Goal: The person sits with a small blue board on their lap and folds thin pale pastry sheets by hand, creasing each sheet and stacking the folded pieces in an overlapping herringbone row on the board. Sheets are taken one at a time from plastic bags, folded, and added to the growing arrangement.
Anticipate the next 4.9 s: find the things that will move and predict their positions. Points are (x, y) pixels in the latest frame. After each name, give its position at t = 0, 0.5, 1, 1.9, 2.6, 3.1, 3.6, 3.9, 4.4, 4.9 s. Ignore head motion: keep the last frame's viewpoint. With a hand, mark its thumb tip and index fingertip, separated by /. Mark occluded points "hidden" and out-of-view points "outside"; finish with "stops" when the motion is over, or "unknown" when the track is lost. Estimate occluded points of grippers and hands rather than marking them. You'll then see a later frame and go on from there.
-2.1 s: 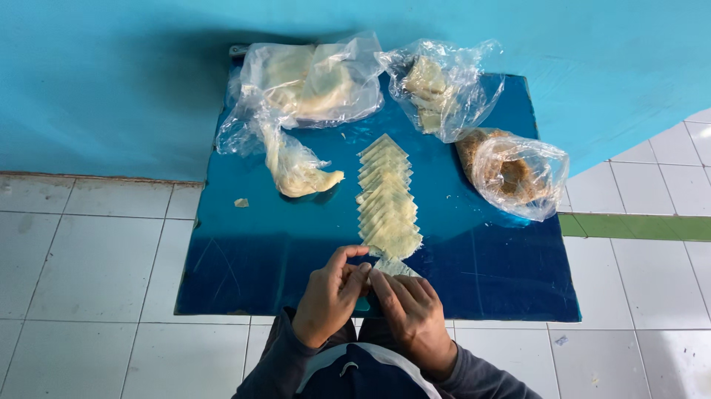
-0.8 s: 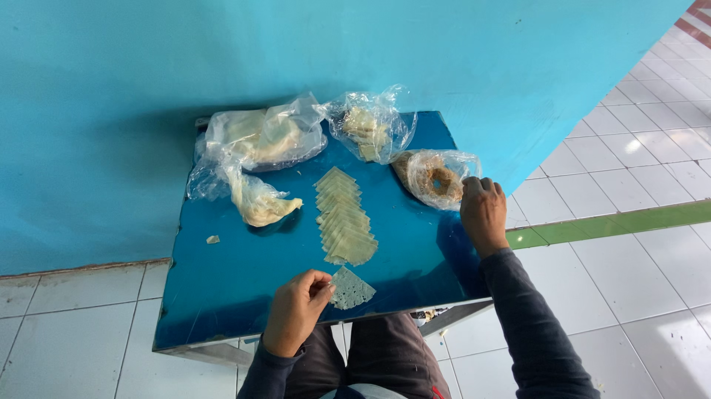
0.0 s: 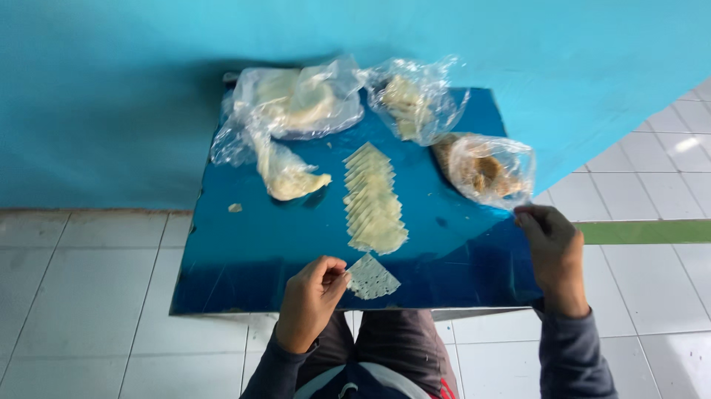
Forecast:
small clear plastic spoon: (515, 202) (402, 278) (403, 283) (508, 189) hidden hidden hidden hidden hidden hidden
left hand: (349, 276)/(342, 268) (348, 275)/(342, 268) (348, 276)/(344, 271) (346, 272)/(345, 265) (356, 283)/(357, 268) (359, 285)/(358, 270) (361, 292)/(363, 275) (365, 303)/(363, 285) (367, 297)/(362, 280) (363, 275)/(358, 270)
right hand: (523, 217)/(519, 209) (424, 281)/(421, 276) (441, 301)/(421, 279) (503, 216)/(501, 202) (395, 290)/(396, 281) (387, 287)/(379, 275) (375, 293)/(369, 275) (381, 302)/(370, 280) (376, 285)/(369, 269) (370, 277)/(369, 266)

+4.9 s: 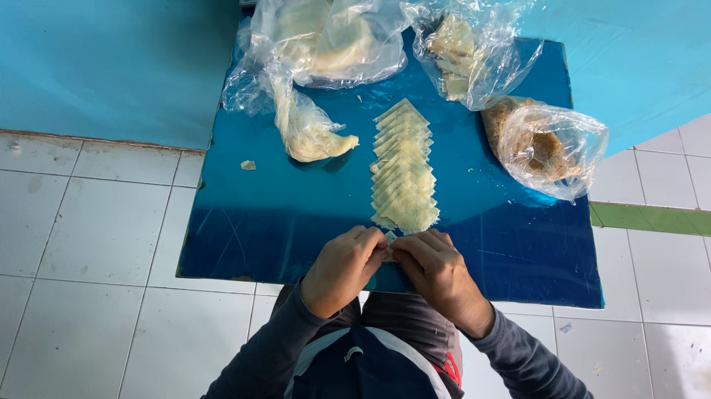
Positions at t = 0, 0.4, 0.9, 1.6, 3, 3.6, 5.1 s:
left hand: (386, 253)/(381, 247) (387, 255)/(382, 248) (386, 255)/(381, 251) (383, 252)/(379, 244) (377, 262)/(372, 256) (377, 252)/(376, 236) (372, 252)/(364, 232)
right hand: (394, 257)/(394, 244) (395, 268)/(392, 254) (394, 258)/(393, 249) (393, 257)/(393, 244) (394, 262)/(395, 252) (390, 268)/(388, 228) (508, 273)/(506, 272)

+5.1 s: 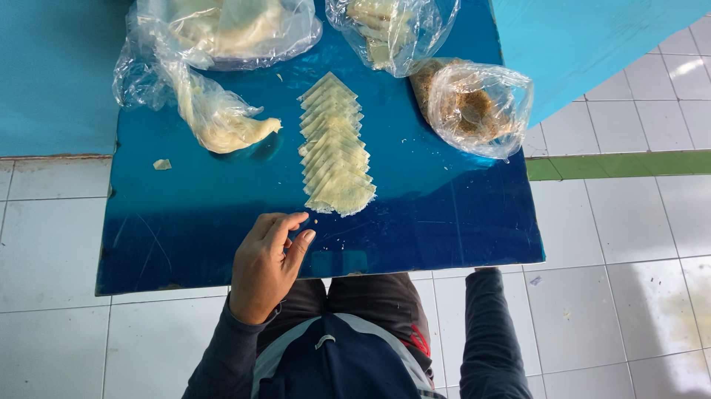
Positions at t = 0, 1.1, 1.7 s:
left hand: (313, 233)/(303, 214) (320, 216)/(312, 205) (325, 216)/(316, 205)
right hand: (467, 235)/(466, 234) (347, 218)/(341, 201) (353, 221)/(347, 202)

